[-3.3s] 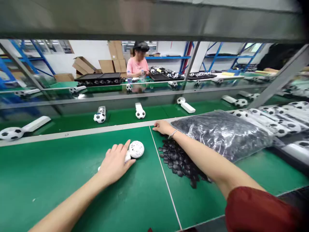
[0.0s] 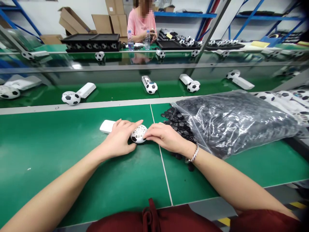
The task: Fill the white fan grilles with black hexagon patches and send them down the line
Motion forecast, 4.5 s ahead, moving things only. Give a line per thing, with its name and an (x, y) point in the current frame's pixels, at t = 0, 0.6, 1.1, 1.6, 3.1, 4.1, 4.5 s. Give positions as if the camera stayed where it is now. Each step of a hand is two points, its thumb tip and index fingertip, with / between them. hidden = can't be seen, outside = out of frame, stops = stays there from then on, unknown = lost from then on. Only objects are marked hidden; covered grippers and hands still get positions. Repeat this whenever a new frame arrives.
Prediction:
left hand: (136, 141)/(144, 123) (145, 141)/(141, 125) (142, 144)/(144, 126) (139, 145)/(146, 126) (147, 144)/(148, 133) (144, 144)/(139, 130) (132, 145)/(139, 131)
right hand: (147, 138)/(144, 139) (143, 138)/(148, 133) (163, 137)/(163, 136) (156, 133)/(153, 135) (145, 140)/(146, 137) (162, 118)/(161, 118) (147, 135)/(144, 135)

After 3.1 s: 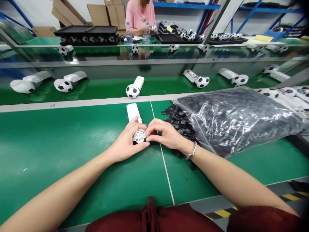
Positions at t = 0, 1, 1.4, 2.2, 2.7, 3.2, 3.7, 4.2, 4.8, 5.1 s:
white handheld soccer-ball fan: (138, 133) (138, 129) (135, 133) (137, 133) (125, 60) (130, 71) stops
white handheld soccer-ball fan: (28, 84) (28, 84) (28, 84) (28, 84) (28, 84) (90, 61) (112, 136) (142, 133) (140, 130) (141, 129)
black hexagon patch: hidden hidden hidden hidden hidden hidden hidden (156, 123) (144, 135) (144, 135)
left hand: (148, 143)/(149, 132) (145, 143)/(140, 128) (133, 144)/(139, 130) (138, 138)/(141, 130) (127, 70)/(125, 66) (99, 88)/(92, 79) (97, 142)/(122, 131) (148, 139)/(138, 119) (144, 138)/(143, 120) (144, 138)/(142, 120)
right hand: (146, 139)/(147, 136) (163, 116)/(162, 115) (149, 134)/(145, 134) (141, 138)/(145, 127) (170, 119)/(168, 119) (169, 116)/(166, 118) (166, 119)/(163, 118) (159, 122)/(156, 124) (146, 134)/(146, 128) (146, 135)/(143, 123)

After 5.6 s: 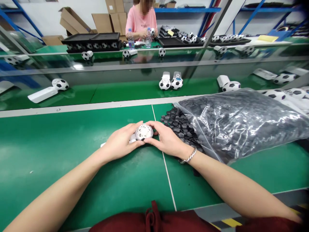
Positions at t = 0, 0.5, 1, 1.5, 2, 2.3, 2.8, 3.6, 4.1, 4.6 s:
white handheld soccer-ball fan: (142, 132) (143, 132) (140, 134) (138, 134) (137, 134) (138, 134) (139, 134) (137, 135) stops
black hexagon patch: (144, 140) (145, 138) (136, 140) (133, 137) (132, 138) (132, 138) hidden hidden hidden hidden
left hand: (144, 142)/(143, 123) (144, 141)/(143, 124) (129, 137)/(143, 125) (127, 132)/(144, 123) (147, 144)/(143, 123) (145, 143)/(144, 124) (143, 142)/(143, 124) (138, 146)/(146, 128) (146, 148)/(147, 127) (147, 146)/(147, 128)
right hand: (145, 141)/(144, 126) (149, 134)/(146, 124) (162, 132)/(160, 130) (155, 136)/(151, 136) (144, 140)/(142, 142) (143, 140)/(140, 126) (146, 131)/(144, 125) (170, 122)/(166, 123) (154, 134)/(153, 137) (149, 138)/(145, 139)

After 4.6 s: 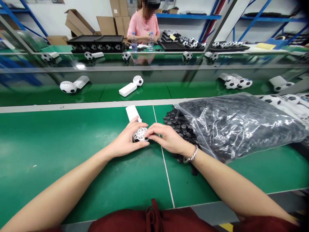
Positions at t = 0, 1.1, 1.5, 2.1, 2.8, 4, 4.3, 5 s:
white handheld soccer-ball fan: (139, 132) (139, 133) (139, 133) (140, 132) (141, 131) (139, 132) (139, 132) (141, 87)
left hand: (148, 144)/(148, 127) (145, 144)/(149, 131) (146, 143)/(148, 131) (146, 142)/(148, 130) (145, 145)/(148, 133) (145, 141)/(147, 134) (142, 141)/(147, 134) (143, 90)/(144, 78)
right hand: (150, 137)/(146, 138) (147, 142)/(148, 140) (146, 140)/(149, 139) (146, 140)/(150, 137) (161, 127)/(159, 129) (145, 139)/(145, 140) (143, 138)/(146, 138) (167, 125)/(166, 126)

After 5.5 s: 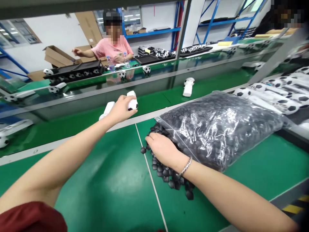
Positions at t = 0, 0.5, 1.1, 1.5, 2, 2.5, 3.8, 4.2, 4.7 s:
white handheld soccer-ball fan: (132, 102) (102, 175) (109, 182) (106, 182) (109, 177) (113, 172) (112, 174) (107, 177) (108, 180)
black hexagon patch: hidden (139, 144) (137, 151) (125, 174) (125, 171) (126, 168) (117, 172) (115, 172) hidden
left hand: (136, 111)/(136, 99) (114, 189)/(117, 160) (126, 180)/(123, 154) (132, 173)/(126, 147) (129, 172)/(126, 150) (126, 173)/(123, 148) (122, 176)/(128, 149) (131, 173)/(127, 150) (132, 177)/(129, 152)
right hand: (152, 144)/(149, 144) (142, 147)/(137, 144) (139, 151)/(136, 151) (127, 173)/(127, 176) (128, 171)/(126, 156) (138, 148)/(137, 148) (133, 168)/(131, 170) (129, 168)/(130, 170) (136, 155)/(137, 154)

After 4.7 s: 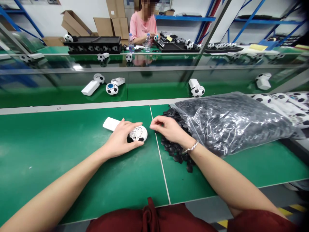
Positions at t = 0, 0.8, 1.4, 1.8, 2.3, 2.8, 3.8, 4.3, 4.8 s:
white handheld soccer-ball fan: (136, 133) (136, 134) (137, 134) (138, 134) (138, 133) (137, 133) (139, 132) (141, 128) (116, 90)
left hand: (145, 143)/(144, 124) (132, 146)/(146, 130) (138, 147)/(145, 129) (141, 145)/(146, 131) (144, 147)/(145, 128) (135, 145)/(142, 130) (139, 141)/(141, 131) (135, 136)/(137, 124) (110, 87)/(107, 86)
right hand: (150, 127)/(152, 127) (153, 128)/(151, 130) (143, 143)/(139, 145) (140, 142)/(143, 135) (162, 123)/(161, 125) (164, 126)/(161, 125) (141, 139)/(141, 138) (152, 134)/(153, 131) (164, 126)/(161, 124)

